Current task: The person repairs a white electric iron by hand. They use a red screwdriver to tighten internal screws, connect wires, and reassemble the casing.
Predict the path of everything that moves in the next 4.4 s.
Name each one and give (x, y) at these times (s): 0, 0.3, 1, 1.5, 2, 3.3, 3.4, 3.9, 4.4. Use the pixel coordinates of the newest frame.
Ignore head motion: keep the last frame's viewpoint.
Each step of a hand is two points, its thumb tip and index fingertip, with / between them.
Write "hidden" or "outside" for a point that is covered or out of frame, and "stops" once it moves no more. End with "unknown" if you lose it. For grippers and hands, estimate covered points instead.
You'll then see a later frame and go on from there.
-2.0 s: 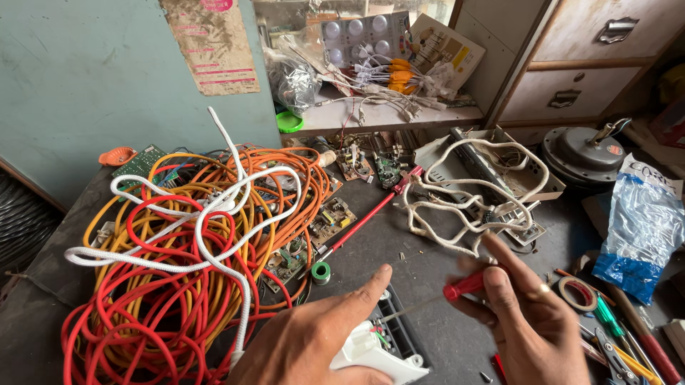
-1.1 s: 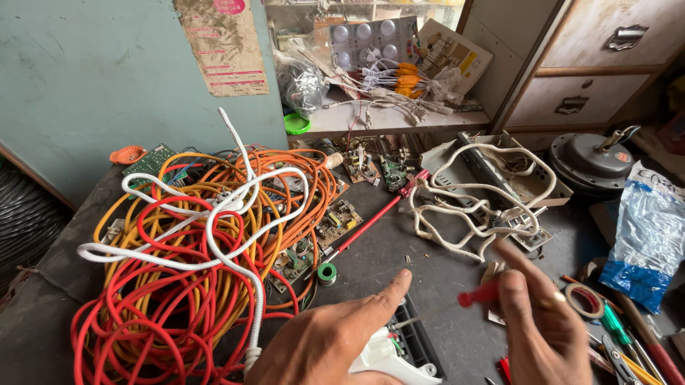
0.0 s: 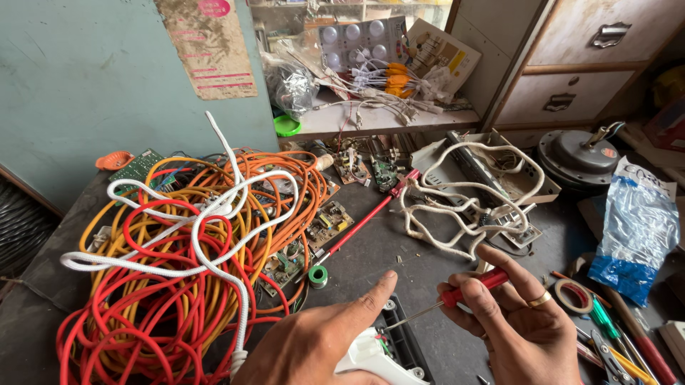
white electric iron: (367, 353) (368, 354) (370, 363) (368, 371) (339, 372) (364, 363) (363, 363) (360, 372) (347, 379)
small red screwdriver: (452, 297) (454, 301) (469, 325) (482, 366) stops
white iron rear cover: hidden hidden hidden hidden outside (471, 292) (471, 292) (522, 326) (475, 346)
white braided power cord: (203, 233) (203, 233) (203, 233) (203, 233) (215, 247) (248, 241) (247, 242) (259, 243) (257, 241)
left hand: outside/(383, 277) (374, 384)/(382, 276) outside/(389, 293) (393, 371)/(384, 295) (310, 297)/(286, 310) (396, 371)/(369, 306) (391, 373)/(369, 324) outside/(372, 364) outside/(353, 345)
right hand: (479, 291)/(481, 259) (477, 287)/(483, 266) (470, 304)/(487, 301) outside outside (495, 312)/(488, 299) (497, 312)/(493, 302) (504, 336)/(502, 275) (448, 341)/(446, 324)

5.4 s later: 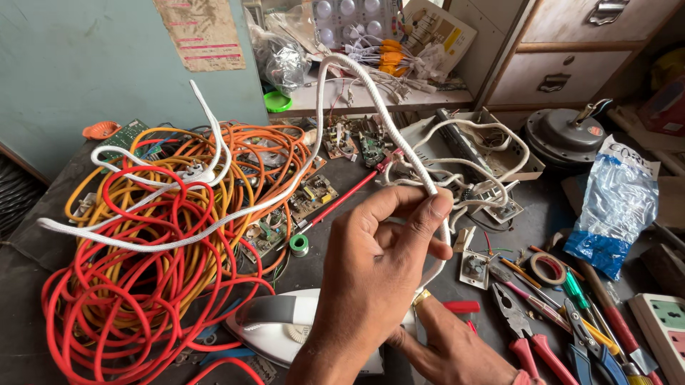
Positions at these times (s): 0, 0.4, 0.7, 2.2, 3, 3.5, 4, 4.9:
white electric iron: (300, 326) (300, 326) (300, 326) (332, 322) (321, 324) stops
white iron rear cover: (412, 321) (414, 331) (409, 342) (416, 318) (395, 313) (399, 311) (394, 310) (405, 307)
white braided power cord: (273, 201) (268, 208) (268, 219) (262, 224) stops
left hand: (445, 201)/(447, 215) (435, 196)/(440, 210) (437, 207)/(439, 218) (361, 352)/(358, 283) (358, 352)/(354, 282) (354, 351)/(350, 279) stops
right hand: (398, 344)/(408, 311) (402, 376)/(405, 301) (398, 370)/(394, 317) (409, 345)/(405, 281) (389, 352)/(389, 277) (398, 350)/(394, 277) (389, 349)/(388, 277) (407, 327)/(406, 272)

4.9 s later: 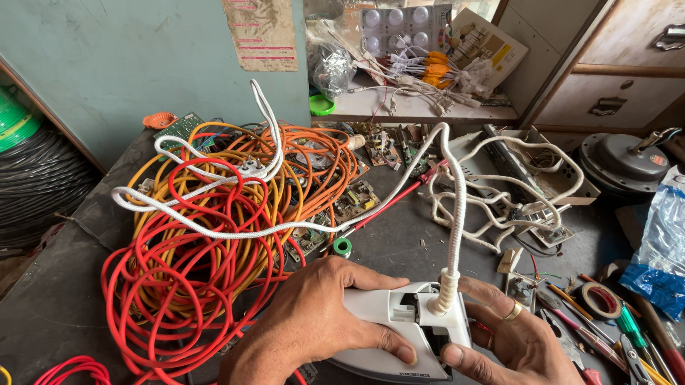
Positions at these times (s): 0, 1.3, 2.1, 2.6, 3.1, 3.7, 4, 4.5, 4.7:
white iron rear cover: (449, 324) (438, 318) (434, 311) (432, 313) (435, 310) (433, 313) (437, 307) (475, 299) (483, 303)
left hand: (409, 362)/(397, 288) (407, 359)/(396, 289) (397, 353)/(388, 288) (396, 359)/(389, 294) (397, 361)/(386, 295) (395, 359)/(390, 293) (395, 355)/(390, 291) (409, 359)/(397, 287) (408, 350)/(385, 293)
right hand: (454, 345)/(451, 287) (437, 351)/(434, 284) (434, 355)/(430, 276) (429, 356)/(425, 280) (434, 351)/(427, 282) (434, 354)/(422, 279) (434, 346)/(428, 273) (487, 311)/(458, 272) (507, 292)/(477, 271)

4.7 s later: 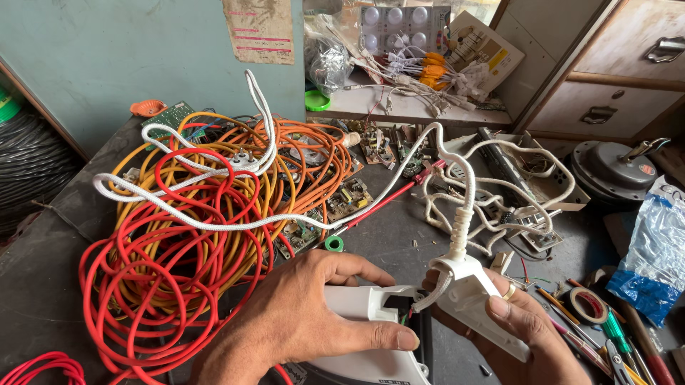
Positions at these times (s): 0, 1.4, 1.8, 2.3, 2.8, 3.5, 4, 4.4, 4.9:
white electric iron: (356, 337) (355, 330) (352, 333) (322, 333) (318, 338) stops
white iron rear cover: (474, 305) (444, 330) (448, 340) (443, 335) (433, 336) (433, 333) (435, 338) (437, 341) (441, 344)
white braided power cord: (298, 216) (316, 217) (316, 217) (323, 218) (322, 220) (314, 209) (309, 206) stops
left hand: (400, 351)/(377, 292) (400, 348)/(397, 302) (389, 362)/(393, 316) (416, 329)/(413, 318) (415, 337)/(403, 321) (408, 326)/(419, 320) (405, 320)/(421, 318) (412, 319)/(422, 322) (411, 320)/(424, 314)
right hand: (498, 295)/(469, 273) (459, 332)/(436, 296) (464, 349)/(438, 307) (455, 346)/(427, 302) (448, 343)/(426, 300) (447, 309)/(430, 290) (441, 335)/(435, 297) (460, 312)/(426, 295) (460, 312)/(427, 301)

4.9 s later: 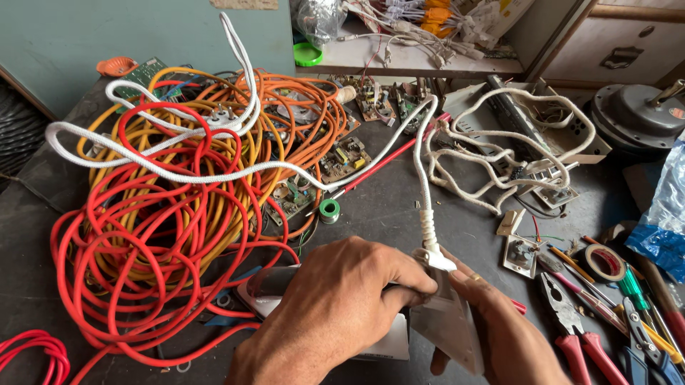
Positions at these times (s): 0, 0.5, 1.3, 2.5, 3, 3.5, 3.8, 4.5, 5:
white electric iron: (310, 308) (310, 308) (346, 301) (350, 307) (309, 305) stops
white iron rear cover: (445, 312) (443, 318) (430, 312) (420, 315) (418, 314) (421, 317) (416, 324) (442, 302) (419, 302)
white braided power cord: (287, 166) (284, 173) (296, 179) (296, 179) (291, 182) (290, 181) (286, 184) stops
left hand: (411, 290)/(426, 283) (414, 298)/(423, 294) (395, 329)/(385, 269) (377, 345)/(353, 287) (425, 281)/(408, 264) (460, 233)/(445, 234) (459, 227)/(442, 254) (460, 226)/(448, 228) (387, 350)/(381, 257)
right hand: (466, 278)/(430, 267) (459, 291)/(430, 277) (436, 323)/(417, 278) (418, 350)/(406, 268) (412, 352)/(397, 278) (419, 350)/(406, 273) (406, 351)/(402, 286) (442, 320)/(437, 276) (417, 311)/(420, 268)

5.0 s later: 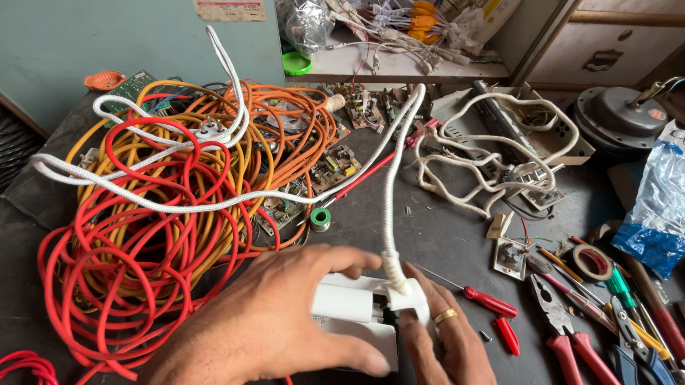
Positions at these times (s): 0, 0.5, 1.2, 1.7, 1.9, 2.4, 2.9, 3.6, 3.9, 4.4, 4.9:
white electric iron: (337, 319) (328, 318) (326, 319) (326, 324) (332, 317) (337, 306) (337, 314) (342, 314) (330, 316) (346, 289) (316, 303)
white iron rear cover: (411, 308) (394, 316) (406, 311) (397, 313) (404, 308) (408, 296) (410, 302) (410, 304) (399, 305) (388, 265) (353, 282)
left hand: (377, 358)/(370, 266) (348, 327)/(351, 294) (347, 316)/(357, 280) (349, 315)/(360, 282) (349, 311)/(362, 272) (350, 286)/(362, 256) (359, 323)/(367, 269) (364, 321)/(367, 272) (353, 316)/(360, 271) (318, 248)/(331, 226) (322, 220)/(311, 231)
right hand: (409, 317)/(411, 274) (390, 337)/(401, 273) (406, 332)/(415, 274) (399, 336)/(401, 266) (373, 341)/(411, 255) (375, 316)/(409, 242) (372, 325)/(406, 248) (378, 337)/(403, 253) (357, 344)/(399, 234) (374, 343)/(405, 236) (356, 346)/(374, 240)

